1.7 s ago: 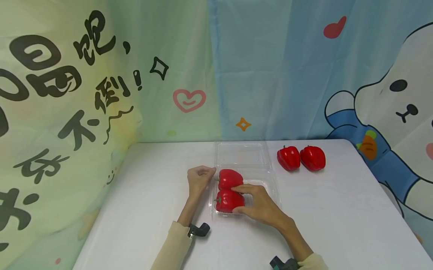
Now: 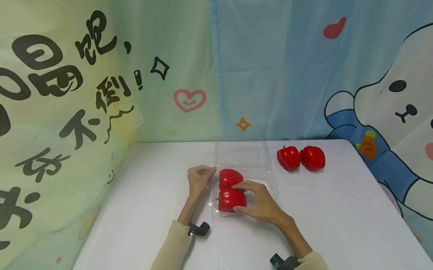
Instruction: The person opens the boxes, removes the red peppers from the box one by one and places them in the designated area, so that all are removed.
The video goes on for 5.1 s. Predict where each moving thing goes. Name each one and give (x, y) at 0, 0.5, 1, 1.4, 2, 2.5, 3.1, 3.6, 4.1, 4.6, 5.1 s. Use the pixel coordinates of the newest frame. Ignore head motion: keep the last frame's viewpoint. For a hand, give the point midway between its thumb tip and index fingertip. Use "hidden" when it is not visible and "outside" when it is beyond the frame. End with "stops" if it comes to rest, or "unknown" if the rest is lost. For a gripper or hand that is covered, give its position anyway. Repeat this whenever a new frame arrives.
red bell pepper: (231, 200) (234, 200) (234, 199) (235, 198) (236, 198) (235, 197) (236, 197) (237, 196) (239, 195) stops
right hand: (237, 196) (238, 196) (238, 195) (238, 194) (239, 194) (240, 193) (241, 192) (243, 191) (244, 191) (245, 190) (247, 189)

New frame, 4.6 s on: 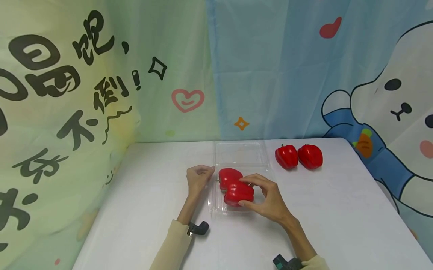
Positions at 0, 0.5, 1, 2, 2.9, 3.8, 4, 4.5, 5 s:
red bell pepper: (239, 194) (241, 192) (243, 191) (247, 188) (251, 186) (258, 184) (258, 183) stops
right hand: (244, 189) (246, 188) (249, 187) (254, 185) (258, 183) (264, 181) (265, 181) (265, 181) (268, 179)

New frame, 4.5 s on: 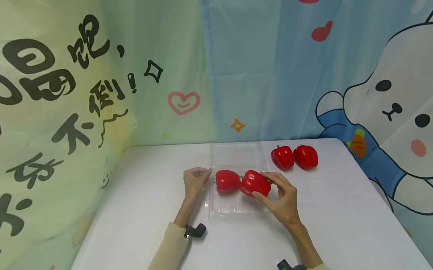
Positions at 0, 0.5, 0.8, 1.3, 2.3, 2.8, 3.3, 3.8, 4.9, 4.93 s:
red bell pepper: (256, 184) (257, 183) (259, 183) (259, 184) (271, 179) (274, 180) (278, 179) (284, 179) (289, 181) (289, 181)
right hand: (262, 181) (264, 180) (266, 180) (267, 181) (279, 178) (282, 178) (286, 176) (292, 175) (297, 177) (298, 177)

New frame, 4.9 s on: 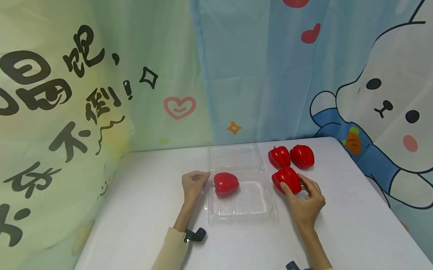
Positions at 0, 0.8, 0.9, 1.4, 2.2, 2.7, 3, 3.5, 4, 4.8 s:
right hand: (294, 176) (296, 177) (296, 177) (297, 178) (297, 179) (297, 179) (296, 179) (295, 181) (297, 179) (283, 169)

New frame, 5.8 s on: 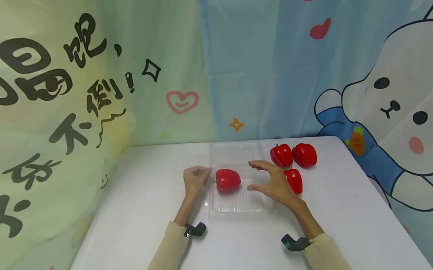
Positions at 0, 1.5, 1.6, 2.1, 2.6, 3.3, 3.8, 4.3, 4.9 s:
right hand: (253, 173) (235, 175) (235, 175) (235, 176) (234, 176) (234, 178) (234, 181) (234, 183) (236, 179)

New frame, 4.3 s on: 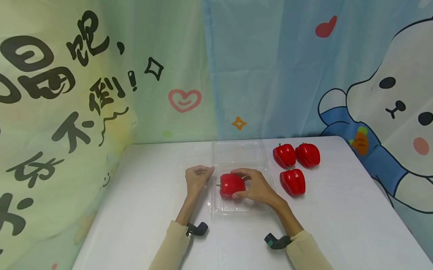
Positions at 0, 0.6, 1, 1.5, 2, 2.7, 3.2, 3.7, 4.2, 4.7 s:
red bell pepper: (232, 185) (234, 182) (234, 182) (235, 181) (236, 179) (240, 178) (242, 177) (246, 175) (249, 174) (252, 174)
right hand: (237, 182) (238, 179) (239, 179) (239, 178) (240, 176) (244, 174) (247, 173) (251, 172) (254, 172) (257, 171)

